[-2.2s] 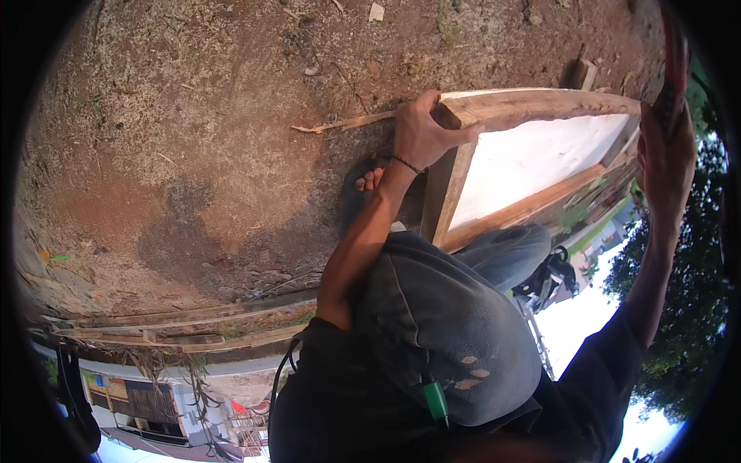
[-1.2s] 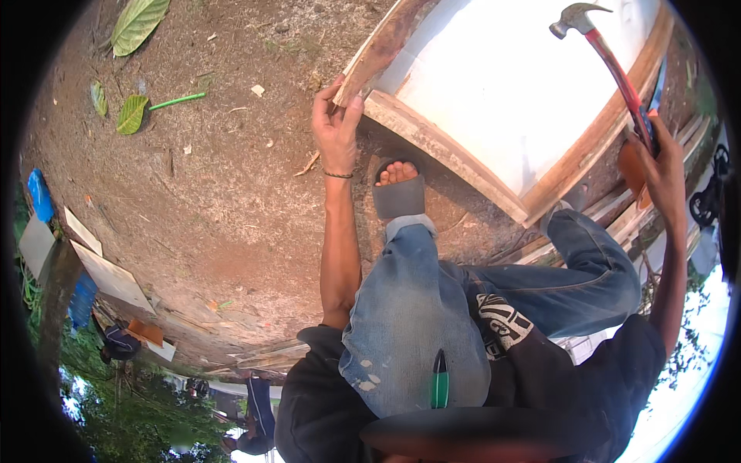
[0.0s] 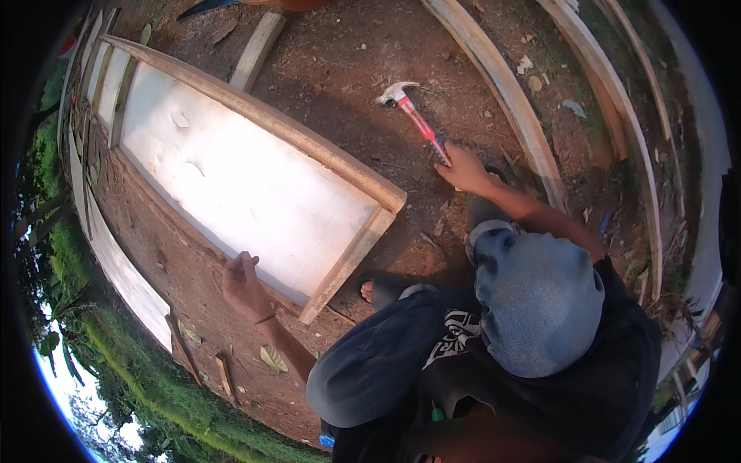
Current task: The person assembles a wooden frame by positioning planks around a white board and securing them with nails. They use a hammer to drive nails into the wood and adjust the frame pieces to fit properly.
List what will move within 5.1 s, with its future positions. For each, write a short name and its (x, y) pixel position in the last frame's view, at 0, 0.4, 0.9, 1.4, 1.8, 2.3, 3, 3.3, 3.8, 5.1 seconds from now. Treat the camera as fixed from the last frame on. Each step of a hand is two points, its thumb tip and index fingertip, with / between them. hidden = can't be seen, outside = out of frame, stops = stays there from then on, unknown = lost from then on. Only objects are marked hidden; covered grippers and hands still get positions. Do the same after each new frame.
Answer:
red-handled claw hammer: (420, 123) (456, 106) (461, 108) (475, 113) stops
orange bucket of nails: (289, 3) (289, 3) outside (378, 78) stops
left hand: (246, 253)/(247, 257) (279, 12)/outside (333, 34)/(335, 30) (363, 112)/(357, 111) (352, 78)/(350, 72) (377, 85)/(370, 72) (354, 70)/(344, 69) (358, 74)/(354, 75) (377, 62)/(367, 66) (357, 69)/(352, 76)
right hand: (440, 166)/(450, 156) (454, 150)/(458, 150) (462, 153)/(466, 152) (478, 146)/(480, 145) stops

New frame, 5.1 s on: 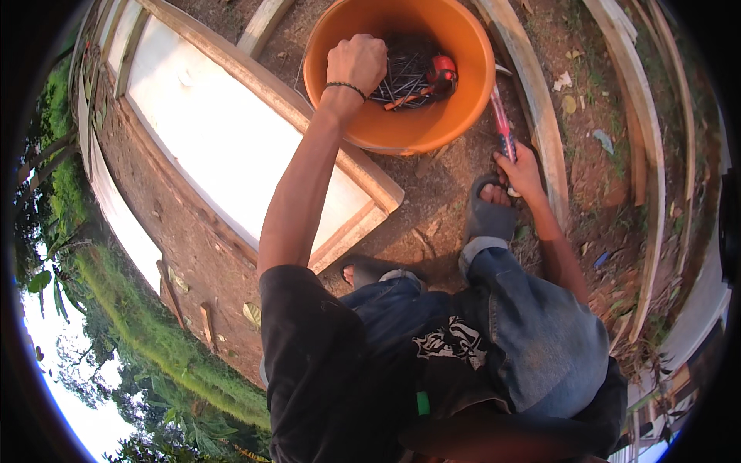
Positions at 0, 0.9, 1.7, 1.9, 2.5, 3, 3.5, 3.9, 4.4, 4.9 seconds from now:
left hand: (379, 49)/(373, 56) (382, 65)/(373, 71) (352, 53)/(341, 52) (379, 82)/(374, 80) (379, 80)/(372, 79) (362, 49)/(361, 53) (371, 77)/(364, 75) (388, 71)/(385, 76) (360, 39)/(353, 39) (389, 79)/(390, 76)

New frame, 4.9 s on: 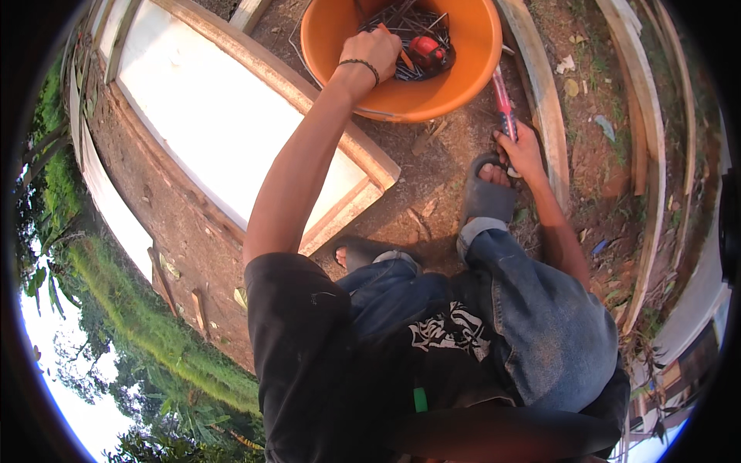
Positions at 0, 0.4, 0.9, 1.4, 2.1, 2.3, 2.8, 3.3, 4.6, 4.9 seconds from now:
red-handled claw hammer: (504, 101) (501, 99) (500, 97) (478, 121) (533, 67) (543, 127) (514, 118) (442, 212) (467, 181) (482, 133)
wooden frame with white board: (211, 108) (211, 108) (211, 108) (211, 108) (211, 108) (211, 108) (211, 108) (242, 160) (231, 159) (227, 128)
metal nail: hidden hidden hidden (298, 11) hidden hidden hidden hidden hidden (367, 143)
left hand: (386, 55)/(387, 51) (389, 64)/(387, 53) (375, 40)/(367, 30) (293, 20)/(308, 26) (291, 35)/(286, 45) (382, 139)/(377, 135) (377, 124)/(369, 131) (360, 205)/(359, 177) (346, 203)/(339, 173) (364, 153)/(367, 139)
right hand: (496, 134)/(498, 133) (494, 134)/(497, 135) (493, 131)/(496, 131) (474, 73)/(468, 83) (514, 81)/(509, 84) (523, 159)/(522, 165) (510, 160)/(511, 157) (480, 195)/(471, 182) (514, 174)/(518, 168) (506, 165)/(509, 160)

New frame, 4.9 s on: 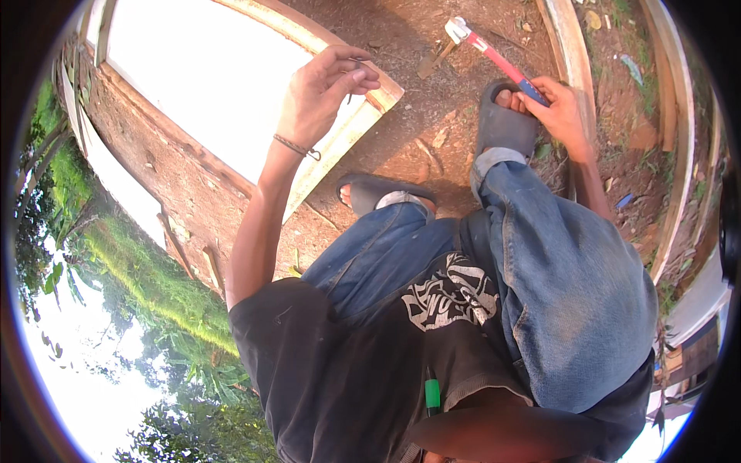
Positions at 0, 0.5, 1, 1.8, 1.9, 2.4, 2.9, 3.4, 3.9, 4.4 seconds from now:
red-handled claw hammer: (496, 59) (494, 55) (504, 52) (511, 61) (508, 67) (484, 71) (483, 71) (489, 68) (515, 60) (542, 51)
metal nail: (361, 61) (413, 57) (418, 60) (424, 66) (424, 65) (416, 64) (407, 69) stops
left hand: (358, 71)/(361, 58) (415, 63)/(399, 69) (416, 69)/(401, 75) (419, 71)/(401, 73) (419, 72)/(402, 73) (417, 84)/(401, 64) (381, 122)/(365, 65) (387, 119)/(371, 66) stops
right hand: (524, 95)/(527, 89) (516, 91)/(518, 88) (509, 74)/(503, 83) (522, 78)/(511, 96) (512, 87)/(504, 105) (505, 99)/(504, 119) (502, 94)/(502, 114) (505, 95)/(493, 107) (524, 79)/(515, 99) (533, 73)/(523, 91)

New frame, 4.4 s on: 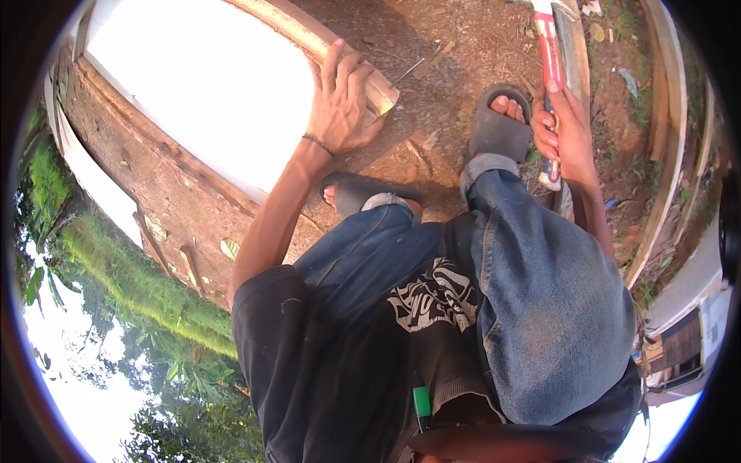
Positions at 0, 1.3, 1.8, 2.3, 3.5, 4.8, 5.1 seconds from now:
red-handled claw hammer: (550, 64) (486, 61) (497, 87) (523, 92) (489, 105) (589, 88) (522, 89)
wooden frame with white board: (195, 75) (186, 105) (204, 106) (217, 96) (218, 91) (237, 83) (236, 80)
left hand: (379, 114)/(369, 66) (387, 110)/(401, 65) (386, 108)/(408, 70) (383, 108)/(404, 72) (381, 110)/(395, 60) (382, 108)/(376, 44) (383, 108)/(378, 47)
right hand: (539, 85)/(526, 101) (502, 94)/(509, 112) (502, 113)/(500, 129) (521, 116)/(511, 129) (505, 124)/(498, 137) (573, 109)/(560, 119) (531, 119)/(523, 131)

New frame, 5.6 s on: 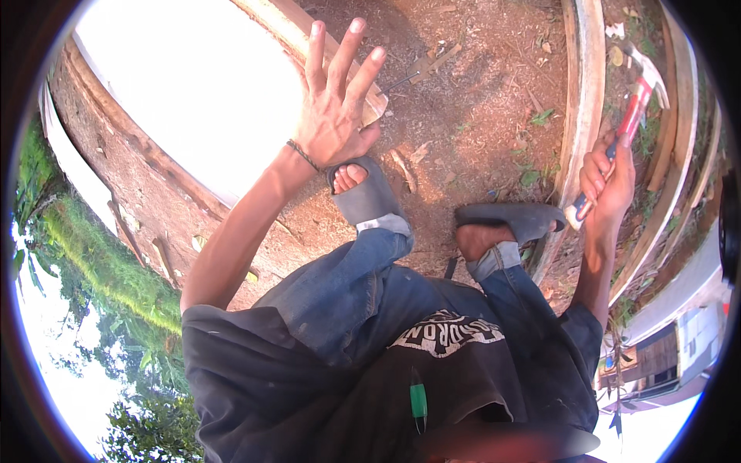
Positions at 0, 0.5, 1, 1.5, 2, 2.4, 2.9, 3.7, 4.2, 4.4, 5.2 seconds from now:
red-handled claw hammer: (629, 123) (585, 121) (468, 135) (575, 103) (625, 147) (596, 134) (456, 133) (476, 138) (620, 137) (442, 145) (447, 150)
wooden frame with white board: (191, 83) (190, 74) (188, 76) (186, 77) (186, 80) (185, 79) (182, 79) (183, 76) (182, 86) (176, 77) (179, 80)
right hand: (612, 137)/(595, 140) (568, 132)/(552, 141) (505, 153)/(499, 166) (563, 138)/(550, 148) (584, 135)/(571, 146) (581, 134)/(565, 141) (532, 145)/(520, 159) (509, 171)/(501, 189) (588, 154)/(568, 163) (502, 169)/(495, 183) (512, 179)/(500, 193)

